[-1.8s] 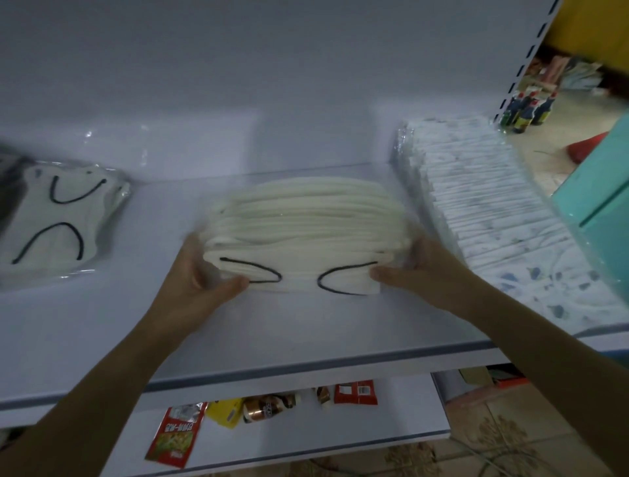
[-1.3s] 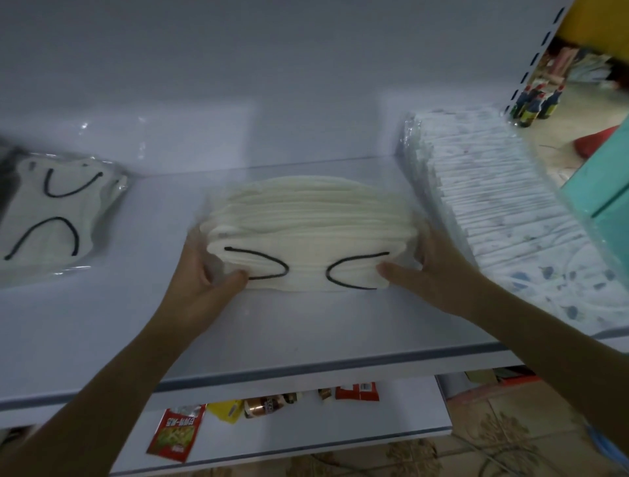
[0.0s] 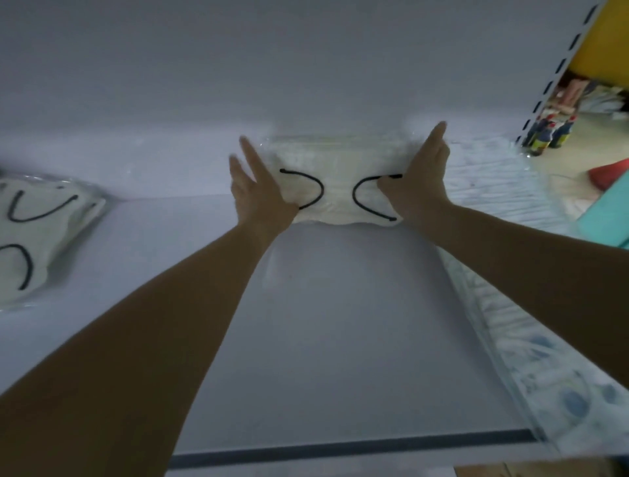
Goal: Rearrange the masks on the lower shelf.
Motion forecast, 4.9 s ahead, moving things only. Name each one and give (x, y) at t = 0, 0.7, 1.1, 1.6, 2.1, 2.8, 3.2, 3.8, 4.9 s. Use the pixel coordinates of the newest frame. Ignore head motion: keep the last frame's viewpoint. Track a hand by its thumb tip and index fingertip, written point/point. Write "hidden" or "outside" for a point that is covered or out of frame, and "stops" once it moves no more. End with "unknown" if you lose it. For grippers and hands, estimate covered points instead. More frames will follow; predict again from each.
stack of white masks with black loops: (339, 183) (340, 193) (345, 193) (341, 204) (341, 207) (343, 207) (349, 207) (356, 215) (348, 212)
left hand: (295, 203)/(243, 140) (334, 189)/(313, 145) (331, 206)/(321, 161) (332, 223)/(329, 185) (323, 286)/(321, 220) (304, 269)/(297, 253) (304, 261)/(298, 232) (308, 272)/(300, 242) (290, 252)/(275, 208)
right hand: (387, 178)/(440, 119) (366, 195)/(361, 139) (359, 190)/(359, 153) (357, 208)/(362, 174) (361, 282)/(364, 216) (368, 257)/(362, 212) (353, 205)/(357, 161) (339, 183)/(342, 151) (370, 244)/(357, 173)

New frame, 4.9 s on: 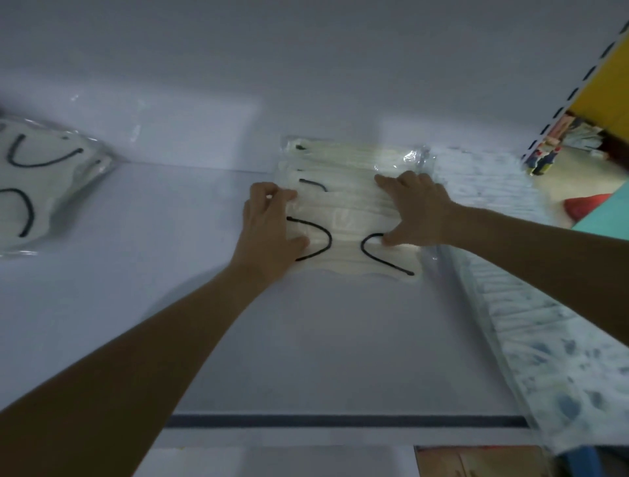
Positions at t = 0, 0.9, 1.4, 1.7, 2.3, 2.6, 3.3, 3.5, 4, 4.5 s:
stack of white masks with black loops: (352, 207) (355, 202) (351, 201) (355, 184) stops
stack of white masks with black loops: (39, 182) (39, 182) (39, 182) (39, 182) (62, 177) (71, 172) (250, 258) (275, 286) (323, 266) (334, 263)
left hand: (303, 235)/(292, 189) (292, 244)/(305, 207) (293, 243)/(300, 208) (89, 247)/(81, 207) outside outside (105, 317)/outside (163, 330)/(85, 186) (203, 305)/(105, 170) (246, 299)/(149, 160)
right hand: (379, 237)/(375, 167) (392, 217)/(382, 172) (373, 251)/(366, 229) (246, 280)/(244, 235) outside/(66, 184) outside/(15, 204) (238, 286)/(212, 235) (273, 324)/(251, 258) (372, 290)/(396, 192) (395, 300)/(458, 207)

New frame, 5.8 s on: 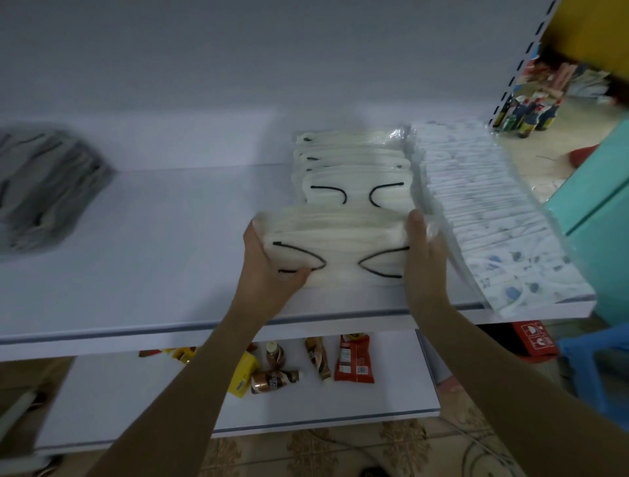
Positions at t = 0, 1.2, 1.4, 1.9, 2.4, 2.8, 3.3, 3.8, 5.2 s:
stack of white masks with black loops: (339, 248) (364, 237) (366, 247) (374, 253) stops
left hand: (313, 264)/(266, 213) (346, 275)/(344, 240) (354, 286)/(342, 254) (380, 279)/(358, 242) (380, 282)/(352, 248) (379, 268)/(361, 230) (377, 277)/(366, 239) (375, 280)/(356, 246) (379, 284)/(363, 247)
right hand: (418, 209)/(412, 203) (355, 241)/(360, 201) (356, 219)/(358, 181) (362, 232)/(355, 209) (377, 184)/(369, 186) (370, 177)/(358, 166) (362, 194)/(344, 170) (350, 205)/(342, 201) (354, 188)/(347, 189)

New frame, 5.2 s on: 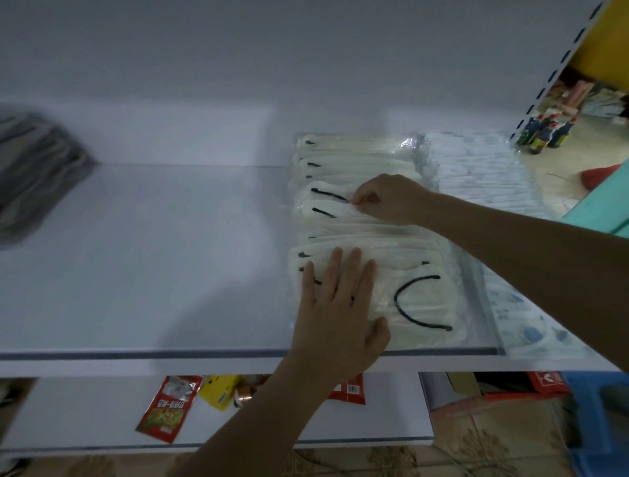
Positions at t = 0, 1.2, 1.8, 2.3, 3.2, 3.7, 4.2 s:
left hand: (379, 315)/(363, 269) (379, 312)/(362, 267) (379, 313)/(366, 262) (378, 313)/(367, 264) (380, 315)/(370, 265) (391, 315)/(377, 274) (356, 302)/(358, 274)
right hand: (357, 200)/(349, 200) (370, 206)/(364, 198) (374, 231)/(369, 235) (373, 214)/(349, 214) (380, 226)/(370, 223) (413, 281)/(412, 261) (437, 317)/(437, 288)

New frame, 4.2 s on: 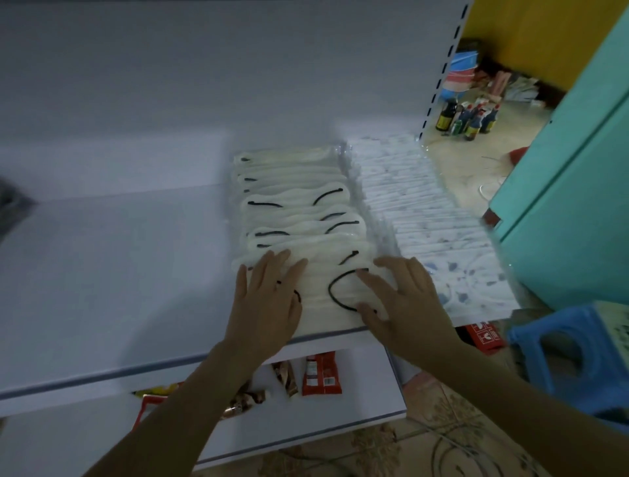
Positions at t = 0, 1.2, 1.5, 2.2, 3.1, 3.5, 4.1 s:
left hand: (294, 296)/(296, 272) (288, 281)/(262, 246) (282, 291)/(265, 280) (278, 323)/(264, 314) (270, 287)/(265, 251) (270, 316)/(290, 295) (311, 324)/(302, 297)
right hand: (359, 298)/(361, 274) (322, 258)/(330, 218) (336, 285)/(342, 271) (337, 293)/(328, 261) (354, 281)/(339, 257) (330, 247)/(327, 232) (347, 234)/(322, 219)

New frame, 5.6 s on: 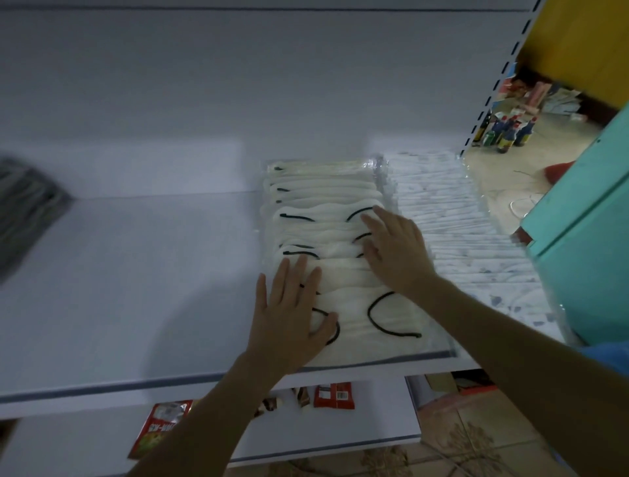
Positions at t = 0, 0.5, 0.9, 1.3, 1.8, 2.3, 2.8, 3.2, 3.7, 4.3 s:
stack of white masks with black loops: (344, 295) (351, 297) (353, 294) (354, 296) (345, 294) (338, 287) (358, 253) stops
left hand: (333, 303)/(310, 279) (333, 308)/(313, 276) (332, 311)/(311, 274) (332, 315)/(311, 278) (341, 312)/(329, 283) (317, 323)/(314, 316) (207, 422)/(226, 349) outside outside outside
right hand: (359, 235)/(361, 212) (364, 219)/(361, 216) (362, 218)/(354, 217) (356, 223)/(357, 233) (352, 271)/(358, 249) (349, 324)/(367, 302) (309, 436)/(313, 373) outside outside outside

